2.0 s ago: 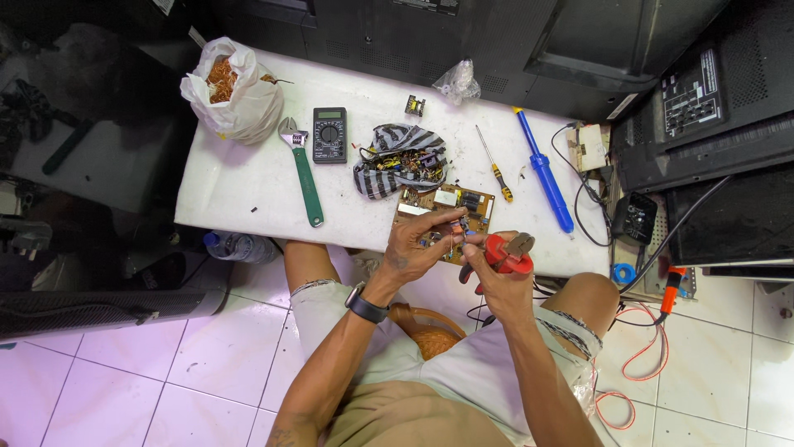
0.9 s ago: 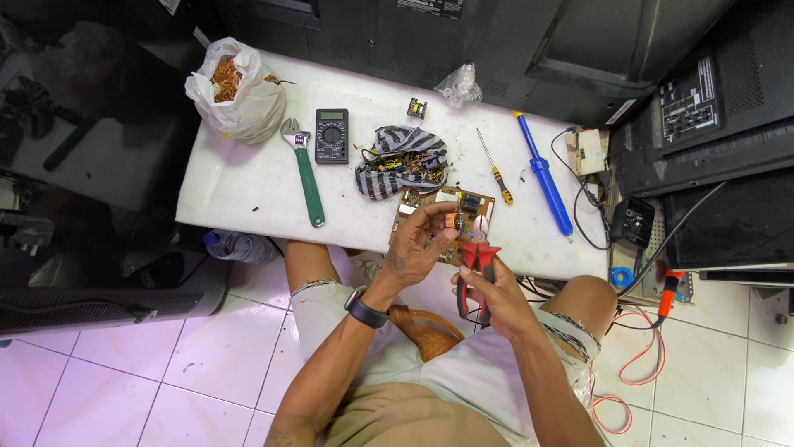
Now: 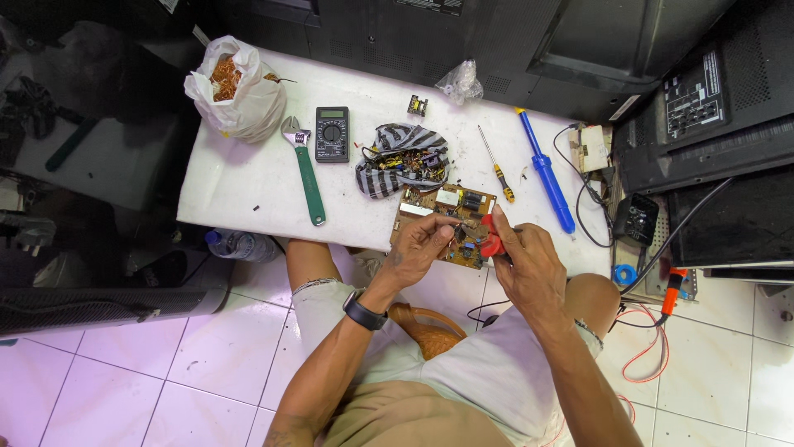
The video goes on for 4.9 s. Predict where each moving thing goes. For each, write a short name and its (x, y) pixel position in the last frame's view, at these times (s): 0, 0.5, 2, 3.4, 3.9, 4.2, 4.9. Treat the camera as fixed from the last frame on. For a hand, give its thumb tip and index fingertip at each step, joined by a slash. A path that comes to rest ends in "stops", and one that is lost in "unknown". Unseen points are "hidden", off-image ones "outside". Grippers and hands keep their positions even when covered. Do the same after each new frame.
red and black cutting pliers: (494, 240) (495, 239) (487, 264) (493, 252) (492, 241) stops
left hand: (448, 229)/(459, 224) (448, 229)/(461, 225) (450, 244)/(448, 258) (450, 234)/(470, 218) (452, 226)/(466, 206) (454, 227)/(464, 207) (459, 232)/(464, 212)
right hand: (496, 243)/(497, 213) (495, 244)/(495, 209) (478, 278)/(473, 242) (481, 261)/(499, 269) (483, 255)/(498, 251) (483, 255)/(500, 254) (486, 253)/(504, 259)

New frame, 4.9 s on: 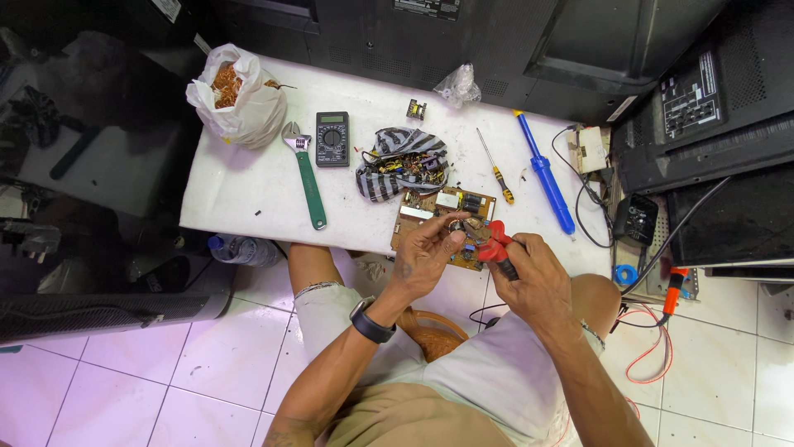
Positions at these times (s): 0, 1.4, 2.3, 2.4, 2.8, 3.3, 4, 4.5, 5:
red and black cutting pliers: (495, 245) (487, 205) (487, 214) (478, 232) (463, 257) (467, 258) (464, 245) (460, 256) (464, 259)
small copper wire coil: (457, 227) (456, 227) (431, 212) (431, 213) (444, 211) (455, 231) (444, 204) (441, 212) (445, 215)
left hand: (459, 234)/(464, 214) (467, 236)/(466, 210) (431, 219)/(428, 199) (431, 218)/(429, 199) (438, 220)/(440, 198) (441, 221)/(449, 212) (430, 214)/(447, 192) (430, 204)/(451, 195) (439, 214)/(455, 202)
right hand: (486, 254)/(505, 260) (458, 233)/(470, 227) (476, 224)/(470, 221) (468, 239)/(460, 240) (458, 271)/(451, 282) (463, 270)/(456, 285) (454, 255)/(447, 262) (452, 268)/(446, 276) (460, 271)/(451, 282)

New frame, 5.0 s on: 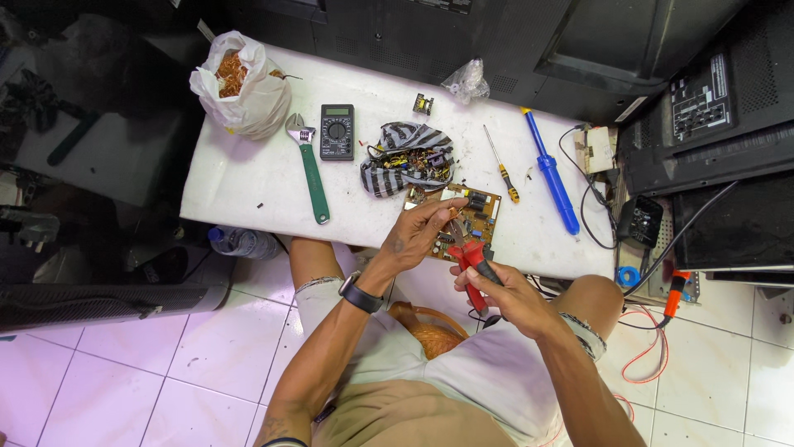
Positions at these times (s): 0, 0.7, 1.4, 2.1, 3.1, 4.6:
red and black cutting pliers: (470, 258) (480, 257) (492, 255) (495, 257) (490, 267) (510, 218)
small copper wire coil: (452, 214) (454, 223) (467, 226) (467, 224) (452, 211) (476, 240)
left hand: (446, 213)/(463, 201) (457, 230)/(470, 211) (467, 222)/(453, 235) (471, 229)/(476, 222) (446, 217)/(455, 196) (475, 258)/(457, 200)
right hand: (466, 271)/(457, 281) (469, 266)/(475, 286) (485, 263)/(503, 274) (489, 271)/(505, 282) (483, 272)/(469, 282) (488, 231)/(482, 241)

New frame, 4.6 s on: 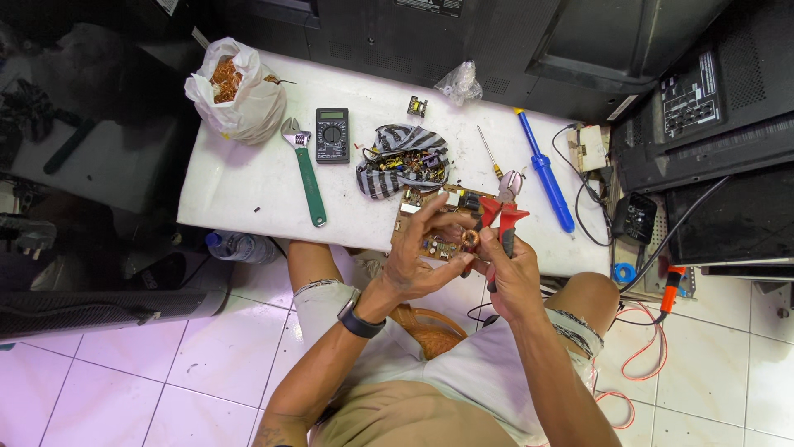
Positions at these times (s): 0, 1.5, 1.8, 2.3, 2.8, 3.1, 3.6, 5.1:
red and black cutting pliers: (504, 216) (508, 242) (517, 211) (488, 232) (472, 271) (472, 269) (479, 265) (474, 286)
small copper wire coil: (470, 238) (454, 229) (463, 238) (455, 229) (451, 222) (450, 223) (459, 224) (433, 227)
left hand: (470, 256)/(451, 198) (459, 240)/(453, 218) (467, 249)/(463, 228) (447, 230)/(451, 210) (446, 229)/(451, 203) (447, 233)/(450, 203) (454, 230)/(461, 207) (428, 204)/(443, 231)
right hand: (482, 229)/(477, 239) (488, 254)/(488, 255) (480, 230)/(492, 224) (470, 249)/(469, 258) (472, 292)/(466, 301) (471, 286)/(461, 297) (474, 278)/(465, 288) (480, 288)/(452, 280)

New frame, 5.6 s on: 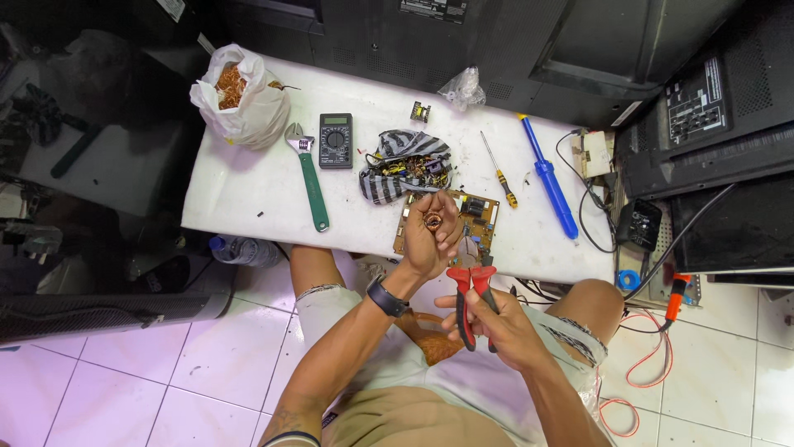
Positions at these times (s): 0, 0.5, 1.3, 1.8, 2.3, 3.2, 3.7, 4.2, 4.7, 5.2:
red and black cutting pliers: (471, 279) (481, 273) (464, 270) (462, 268) (466, 267) (481, 257) (485, 257) (486, 253) (509, 209) (508, 227)
small copper wire coil: (433, 221) (445, 214) (451, 216) (453, 221) (454, 224) (467, 217) (471, 217) (467, 216) (450, 193) (463, 195)
left hand: (433, 194)/(452, 215) (436, 201)/(465, 200) (445, 222)/(474, 201) (447, 230)/(476, 210) (445, 233)/(472, 213) (458, 234)/(462, 181) (465, 226)/(475, 199) (465, 223)/(472, 200) (448, 203)/(453, 181) (460, 203)/(465, 178)
right hand: (469, 291)/(446, 298) (460, 308)/(462, 309) (471, 324)/(449, 284) (476, 323)/(447, 277) (475, 325)/(445, 270) (480, 309)/(466, 263) (480, 306)/(476, 258) (484, 295)/(480, 256) (489, 240)/(492, 233) (486, 250)/(492, 245)

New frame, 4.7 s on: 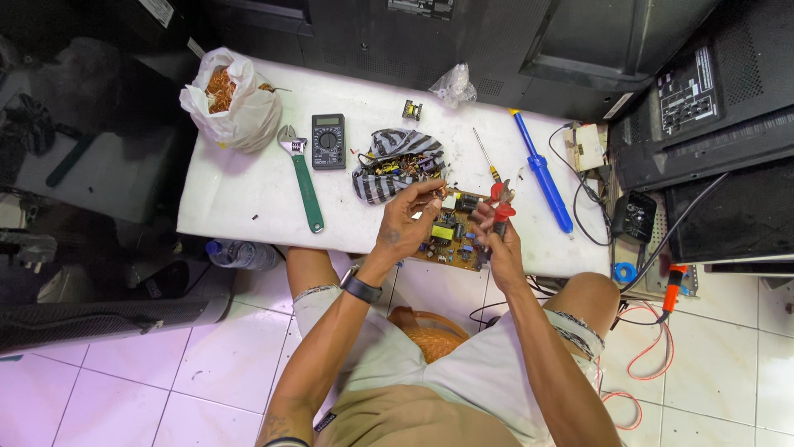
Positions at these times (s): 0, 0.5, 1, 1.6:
red and black cutting pliers: (501, 207) (502, 225) (482, 229) (480, 230)
small copper wire coil: (440, 192) (453, 195) (462, 191) (465, 198)
left hand: (438, 203)/(442, 181) (451, 202)/(455, 178) (458, 200)/(464, 177) (462, 206)/(468, 182)
right hand: (482, 238)/(485, 232) (480, 248)/(486, 243) (473, 255)/(470, 228) (475, 270)/(471, 238)

